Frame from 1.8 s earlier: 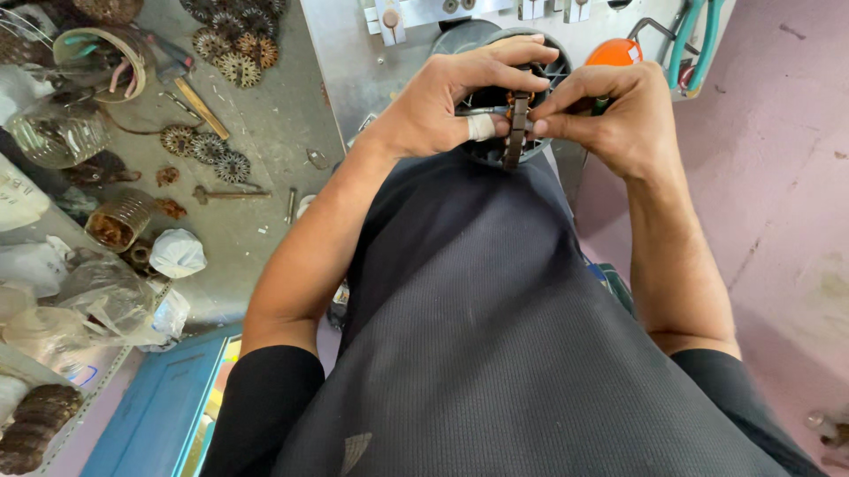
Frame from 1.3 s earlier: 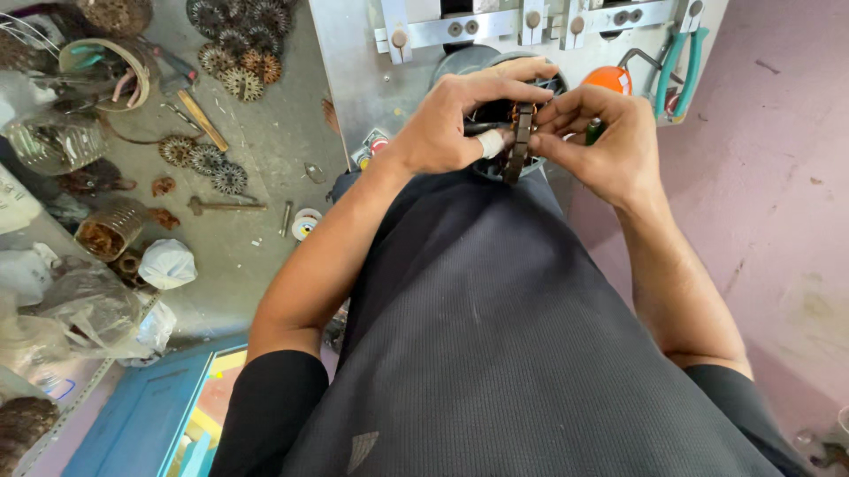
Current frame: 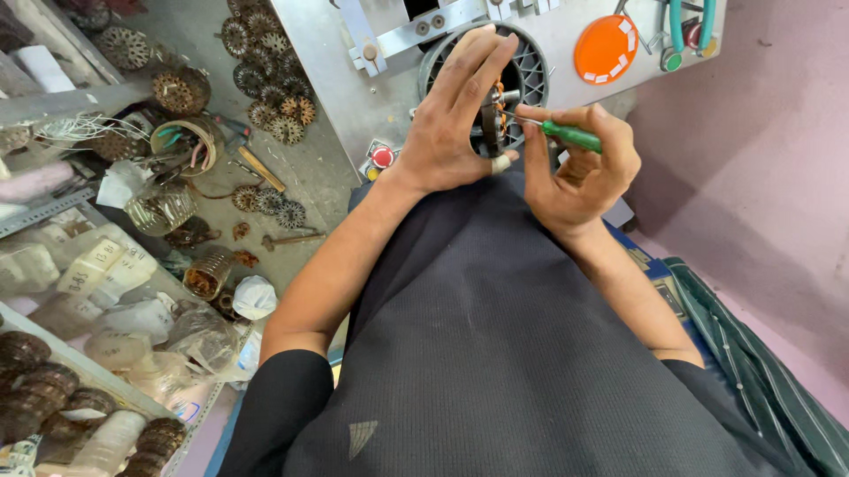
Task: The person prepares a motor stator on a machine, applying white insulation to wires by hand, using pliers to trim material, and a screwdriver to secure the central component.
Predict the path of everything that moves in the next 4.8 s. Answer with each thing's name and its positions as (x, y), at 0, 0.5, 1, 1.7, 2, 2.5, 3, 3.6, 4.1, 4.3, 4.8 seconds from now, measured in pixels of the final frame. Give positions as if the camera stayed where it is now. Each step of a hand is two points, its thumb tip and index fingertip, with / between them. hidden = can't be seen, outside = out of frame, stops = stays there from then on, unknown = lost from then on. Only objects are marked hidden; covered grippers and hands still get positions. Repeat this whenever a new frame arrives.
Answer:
copper-wound motor stator with shaft: (494, 117) (496, 106) (489, 111) (494, 103) (494, 98) (497, 103) (515, 119) (487, 94) stops
green-handled screwdriver: (560, 131) (533, 150) (564, 118) (548, 109) (701, 37) (665, 53) (641, 64) (581, 146) (563, 151) (570, 168) (557, 158)
small white insulation piece: hidden hidden hidden hidden hidden hidden (611, 52) (517, 136) (506, 142) (505, 152) (513, 116)
left hand: (516, 149)/(512, 43) (465, 118)/(505, 64) (466, 117)/(500, 69) (473, 103)/(499, 66) (462, 108)/(501, 59) (461, 112)/(499, 64) (492, 117)/(518, 79) (509, 145)/(507, 127) (495, 157)/(497, 135) (489, 159)/(492, 145) (476, 131)/(482, 92)
right hand: (529, 126)/(597, 108) (516, 133)/(549, 158) (529, 108)/(573, 92) (520, 92)/(539, 76) (680, 17)/(693, 2) (592, 79)/(602, 76) (610, 47)/(614, 47) (533, 135)/(540, 124) (518, 144)/(527, 131) (516, 154)/(520, 137) (518, 122)/(528, 108)

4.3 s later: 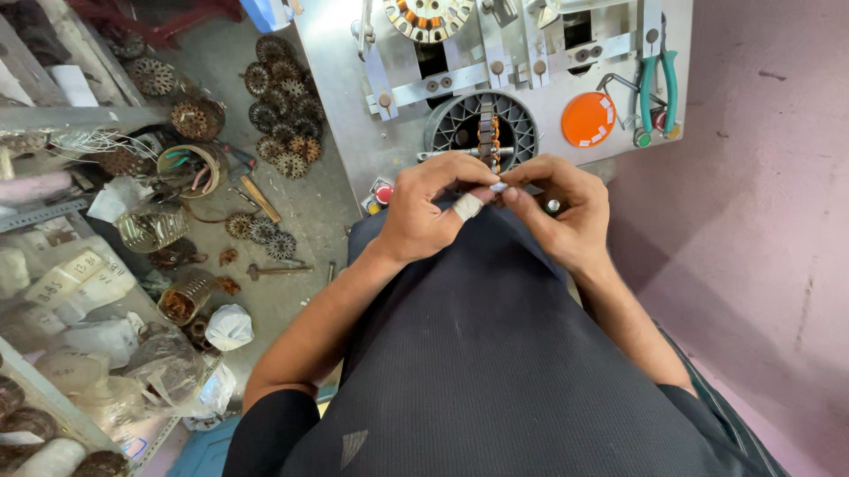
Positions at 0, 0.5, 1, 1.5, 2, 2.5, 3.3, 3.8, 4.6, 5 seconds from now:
copper-wound motor stator with shaft: (488, 138) (488, 138) (487, 147) (477, 147) (468, 157) (465, 161) (471, 159) (460, 164) (455, 170) (456, 169)
green-handled screwdriver: (552, 205) (542, 196) (536, 189) (522, 179) (549, 148) (547, 146) (542, 146) (540, 156) (536, 140) (543, 166)
small white insulation piece: (499, 187) (506, 160) (505, 157) (495, 155) (498, 167) hidden hidden hidden hidden hidden
left hand: (485, 191)/(489, 179) (475, 169)/(483, 137) (477, 168)/(500, 133) (473, 159)/(496, 133) (475, 171)/(495, 133) (475, 177)/(494, 134) (474, 182)/(497, 133) (470, 182)/(495, 129) (471, 185)/(492, 138) (461, 173)/(492, 136)
right hand: (508, 190)/(511, 177) (510, 165)/(519, 153) (509, 164)/(516, 159) (502, 165)/(503, 156) (505, 168)/(508, 156) (500, 170)/(508, 159) (502, 168)/(508, 157) (507, 161)/(509, 157) (501, 169)/(510, 157) (500, 170)/(508, 160)

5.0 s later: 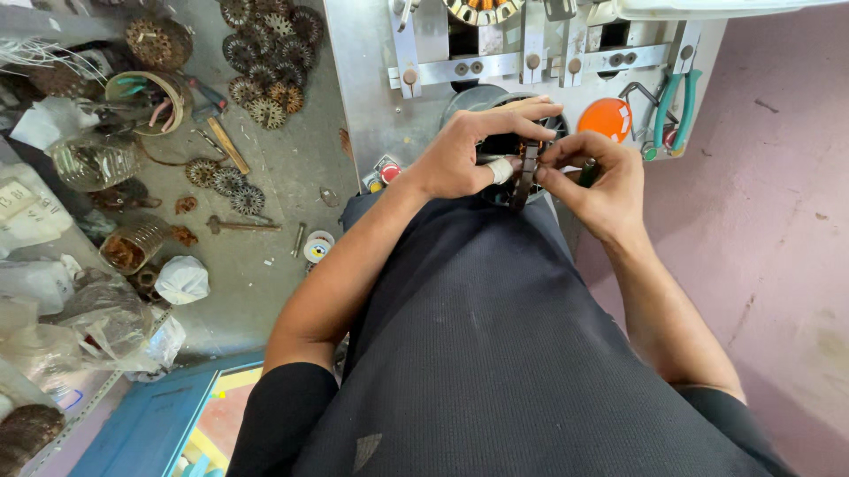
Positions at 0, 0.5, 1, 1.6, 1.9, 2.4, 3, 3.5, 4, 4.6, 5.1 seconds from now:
copper-wound motor stator with shaft: (527, 170) (526, 165) (531, 162) (531, 161) (531, 160) (533, 160) (527, 166) (537, 145) (531, 151) (533, 156) (532, 145)
green-handled screwdriver: (588, 172) (578, 157) (587, 142) (600, 166) (612, 163) (604, 160) (611, 146) (568, 181) (586, 175) (589, 151) (572, 155)
left hand: (503, 168)/(549, 134) (506, 168)/(545, 132) (521, 211)/(562, 129) (507, 163)/(555, 122) (500, 158)/(543, 123) (509, 160)/(541, 128) (527, 216)/(556, 107) (526, 169)/(560, 101) (507, 150)/(551, 114) stops
right hand: (541, 169)/(551, 160) (537, 166)/(543, 156) (541, 162)/(551, 154) (611, 159)/(634, 136) (577, 160)/(642, 137) (566, 159)/(634, 146) (581, 151)/(648, 112) (555, 175)/(591, 192) (567, 166)/(609, 185) (570, 150)/(606, 144) (556, 151)/(587, 156)

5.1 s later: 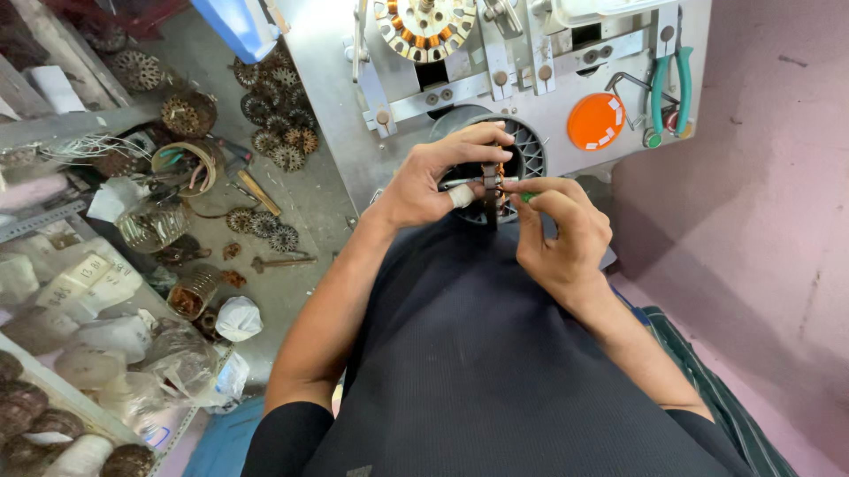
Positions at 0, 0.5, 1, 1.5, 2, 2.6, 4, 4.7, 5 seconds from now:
copper-wound motor stator with shaft: (492, 186) (489, 186) (488, 193) (486, 191) (479, 189) (492, 208) (481, 188) stops
green-handled screwdriver: (527, 196) (567, 185) (542, 180) (641, 149) (633, 146) (625, 142) (637, 173) (661, 189) (607, 238)
small white insulation piece: hidden hidden hidden hidden hidden (598, 128) (613, 205) (623, 221) (559, 235)
left hand: (470, 193)/(504, 157) (471, 188)/(502, 156) (471, 189)/(499, 163) (469, 192)/(501, 162) (470, 178)/(481, 154) (542, 223)/(550, 209) (597, 204)/(604, 206) (606, 223)/(621, 205) (555, 239)/(564, 229)
right hand: (514, 191)/(537, 199) (541, 189)/(595, 180) (519, 182)/(545, 163) (625, 138)/(616, 132) (576, 146)/(591, 143) (600, 131)/(612, 124) (614, 156)/(615, 152) (624, 206)/(624, 183) (564, 232)/(573, 225)

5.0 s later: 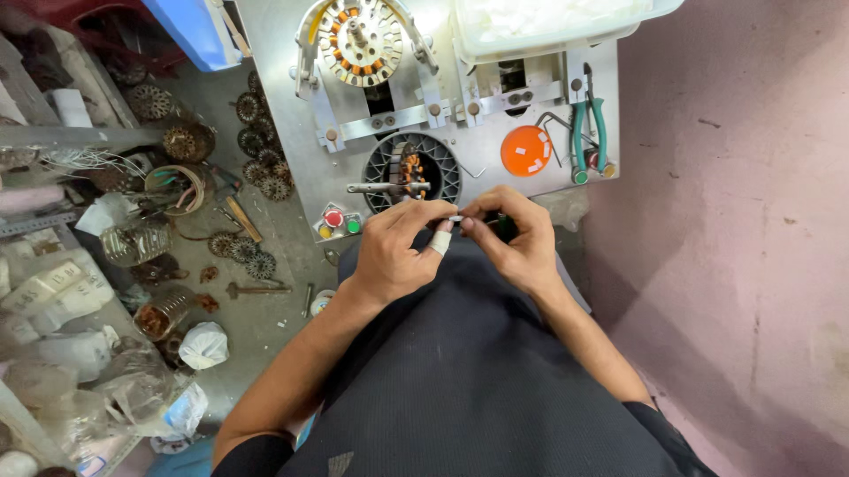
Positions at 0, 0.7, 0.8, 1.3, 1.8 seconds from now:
copper-wound motor stator with shaft: (402, 179) (402, 179) (402, 179) (402, 179) (408, 207)
green-handled screwdriver: (501, 225) (424, 246) (430, 249) (426, 243) (435, 236)
small white insulation piece: (455, 219) (389, 239) (390, 237) (397, 219) (409, 204)
left hand: (449, 220)/(450, 207) (376, 240)/(379, 230) (379, 241)/(378, 232) (391, 221)/(386, 212) (388, 212)/(402, 174)
right hand: (465, 221)/(471, 212) (401, 240)/(406, 232) (402, 241)/(405, 233) (403, 225)/(406, 217) (416, 210)/(417, 202)

